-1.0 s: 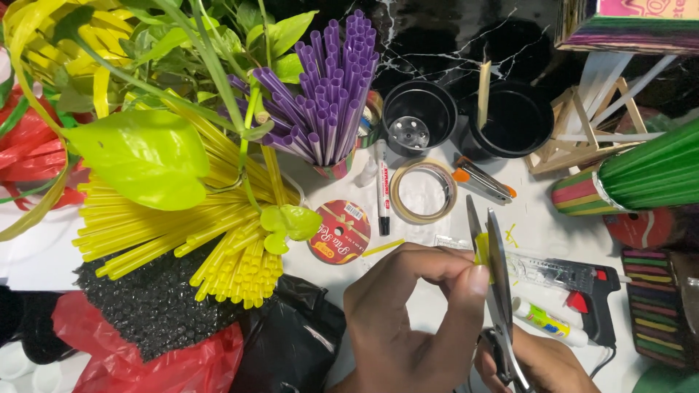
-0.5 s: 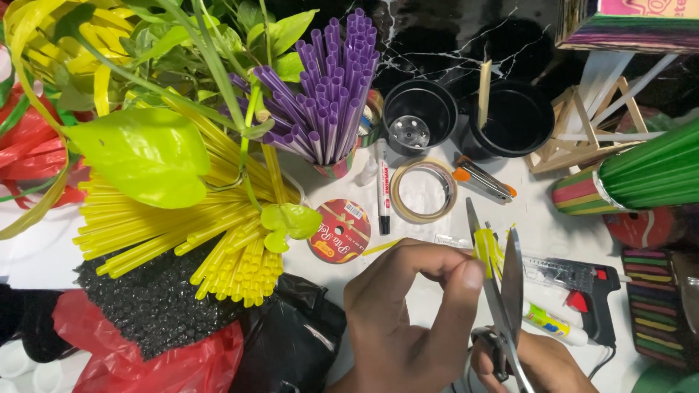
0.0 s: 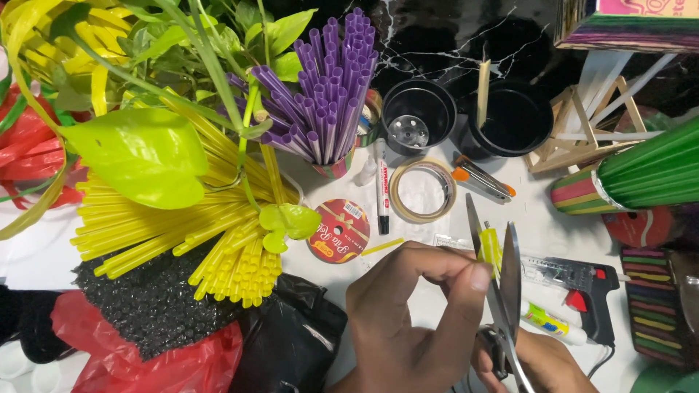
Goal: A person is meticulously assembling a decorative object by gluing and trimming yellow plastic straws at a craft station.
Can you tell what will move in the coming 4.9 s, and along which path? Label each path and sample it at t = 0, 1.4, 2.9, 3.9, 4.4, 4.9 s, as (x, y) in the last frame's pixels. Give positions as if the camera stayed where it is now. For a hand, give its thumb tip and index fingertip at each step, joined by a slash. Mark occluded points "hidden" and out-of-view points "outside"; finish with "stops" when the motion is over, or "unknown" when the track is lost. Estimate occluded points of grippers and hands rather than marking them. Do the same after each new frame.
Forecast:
left hand: (478, 272)/(475, 282) (471, 265)/(467, 269) (477, 269)/(475, 275) (466, 265)/(464, 270) (474, 268)/(471, 274) (471, 266)/(469, 271)

